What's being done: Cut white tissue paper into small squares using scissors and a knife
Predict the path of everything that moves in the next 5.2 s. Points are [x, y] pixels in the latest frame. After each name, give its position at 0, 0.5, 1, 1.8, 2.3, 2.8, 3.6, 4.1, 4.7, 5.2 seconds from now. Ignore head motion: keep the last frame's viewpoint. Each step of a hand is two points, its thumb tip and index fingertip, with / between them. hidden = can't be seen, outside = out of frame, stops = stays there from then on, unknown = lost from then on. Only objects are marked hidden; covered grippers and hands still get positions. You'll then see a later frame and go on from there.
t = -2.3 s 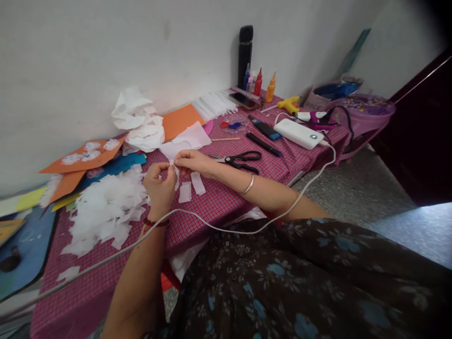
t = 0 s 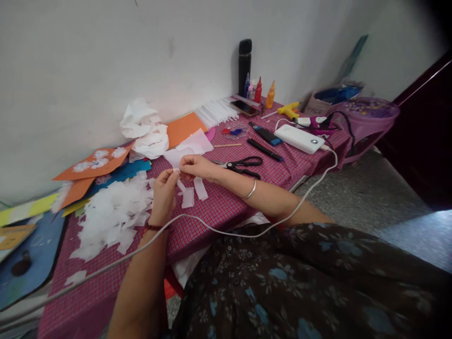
black-handled scissors: [241, 166] [241, 166] [241, 166] [241, 166] [241, 166] [241, 166] [232, 168] [235, 167] [184, 190] [152, 193]
white tissue paper strip: [179, 178] [177, 179] [178, 179] [181, 177] [182, 169] [171, 172] [150, 179] [131, 191] [131, 197] [132, 197]
left hand: [178, 171]/[178, 174] [177, 178]/[177, 177] [179, 173]/[181, 174] [178, 169]/[187, 176] [184, 183]/[187, 181] [168, 175]/[167, 169] [156, 185]/[149, 188] [134, 200]/[127, 204] [131, 195]/[127, 195] [135, 197]/[132, 184]
right hand: [180, 169]/[182, 171] [176, 168]/[182, 172] [177, 168]/[183, 168] [178, 161]/[185, 161] [183, 151]/[191, 151] [186, 145]/[196, 145] [239, 169]/[231, 162] [247, 172]/[236, 162] [195, 200]/[188, 193] [164, 199]/[171, 200]

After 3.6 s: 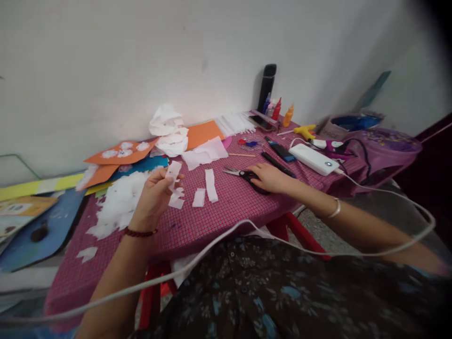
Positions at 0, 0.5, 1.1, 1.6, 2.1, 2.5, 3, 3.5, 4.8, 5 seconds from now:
black-handled scissors: [246, 176] [247, 176] [204, 185] [178, 181] [184, 181] [183, 181] [187, 184] [183, 183] stops
white tissue paper strip: [173, 173] [153, 181] [152, 187] [152, 187] [151, 194] [141, 195] [148, 189] [154, 190] stops
left hand: [177, 179]/[170, 182] [155, 190]/[148, 193] [153, 185]/[149, 185] [156, 187]/[154, 176] [157, 188]/[153, 189] [148, 186]/[141, 189] [152, 187]/[143, 187] [159, 187]/[152, 187] [162, 189]/[157, 191] [164, 188]/[158, 190]
right hand: [251, 178]/[244, 171] [258, 183]/[248, 172] [210, 199]/[203, 192] [183, 193]/[186, 196] [183, 193]/[184, 194] [181, 192]/[190, 198] [187, 195]/[195, 201] [181, 195]/[189, 199] stops

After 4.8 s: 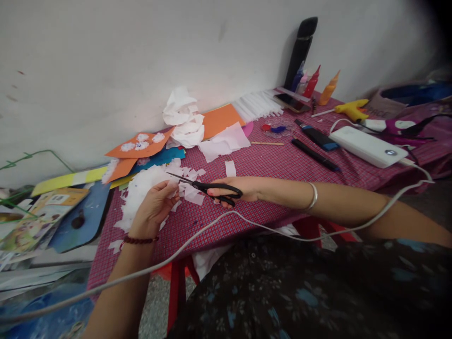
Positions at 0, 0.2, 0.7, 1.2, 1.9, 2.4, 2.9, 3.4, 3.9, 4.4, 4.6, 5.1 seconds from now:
black-handled scissors: [208, 188] [208, 188] [208, 186] [204, 190] [204, 190] [204, 183] [252, 170] [244, 182] [222, 187] [210, 195] [201, 200] [193, 203]
left hand: [181, 185]/[175, 187] [182, 184]/[177, 186] [174, 187]/[168, 187] [173, 183]/[165, 177] [176, 183]/[169, 173] [163, 182]/[159, 172] [192, 190]/[191, 190] [178, 183]/[174, 184] [162, 183]/[159, 180] [156, 180]/[152, 181] [158, 188]/[155, 192] [161, 194]/[156, 199]
right hand: [202, 197]/[210, 197] [202, 196]/[207, 196] [201, 196]/[209, 195] [198, 201]/[206, 198] [197, 198]/[208, 197] [198, 183]/[206, 191] [252, 171]/[255, 181] [245, 188]/[248, 194] [222, 195]/[229, 200] [206, 202]/[213, 204] [197, 208]/[204, 212] [190, 220]/[190, 208]

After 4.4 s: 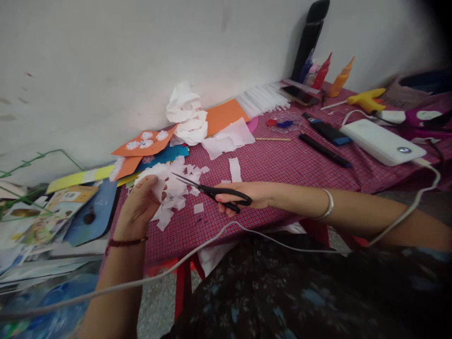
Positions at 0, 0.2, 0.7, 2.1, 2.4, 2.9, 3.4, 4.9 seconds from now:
black-handled scissors: [214, 193] [204, 198] [197, 200] [198, 190] [199, 189] [200, 187] [199, 191] [200, 187]
left hand: [160, 177]/[156, 179] [162, 186]/[159, 190] [165, 191]/[160, 196] [171, 190]/[164, 188] [174, 189]/[166, 187] [170, 190]/[163, 191] [166, 184]/[158, 186] [166, 183]/[158, 182]
right hand: [209, 200]/[217, 202] [201, 205]/[208, 210] [194, 217]/[194, 206] [191, 199]/[200, 199] [191, 197]/[199, 198] [193, 196]/[200, 196] [194, 202]/[201, 199] [196, 193]/[206, 196]

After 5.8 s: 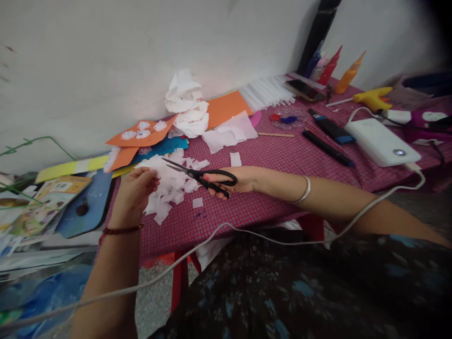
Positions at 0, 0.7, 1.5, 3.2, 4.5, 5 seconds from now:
black-handled scissors: [202, 176] [230, 163] [278, 173] [208, 181] stops
short folded white tissue piece: hidden [224, 185] [224, 185] hidden [173, 185] [174, 184]
left hand: [158, 173]/[154, 173] [170, 176]/[158, 145] [224, 192]/[220, 194] unknown
right hand: [198, 179]/[207, 188] [229, 163]/[229, 174] [283, 184]/[277, 181] [211, 193]/[218, 191] [210, 193]/[216, 189] [208, 191]/[210, 191]

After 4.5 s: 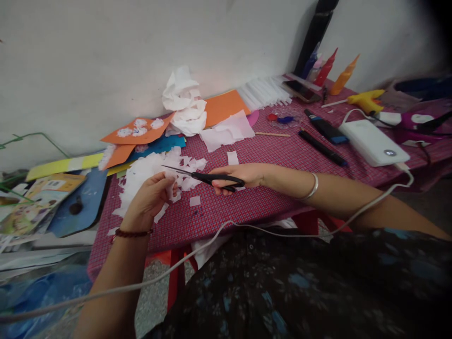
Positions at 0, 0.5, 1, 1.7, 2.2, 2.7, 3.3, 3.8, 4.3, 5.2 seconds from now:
black-handled scissors: [206, 178] [204, 180] [204, 180] [206, 180] [204, 173] [209, 182] [207, 179] [210, 169] [206, 178] [211, 174]
short folded white tissue piece: [170, 183] [171, 181] [175, 171] [173, 174] [163, 178] [172, 171] [178, 173] [166, 176] [173, 176] [168, 174]
left hand: [178, 180]/[173, 181] [179, 177]/[176, 179] [182, 176]/[178, 182] [180, 173]/[177, 183] [170, 168]/[169, 170] [177, 177]/[176, 184] [183, 178]/[181, 180] [168, 177]/[162, 176] [173, 173]/[167, 175] [169, 170]/[163, 173]
right hand: [207, 190]/[214, 187] [205, 189]/[208, 189] [211, 198]/[205, 183] [212, 195]/[208, 185] [206, 163]/[205, 183] [215, 197]/[210, 189] [215, 192]/[210, 184] [209, 181]/[211, 180] [208, 190]/[207, 187] [209, 186]/[217, 184]

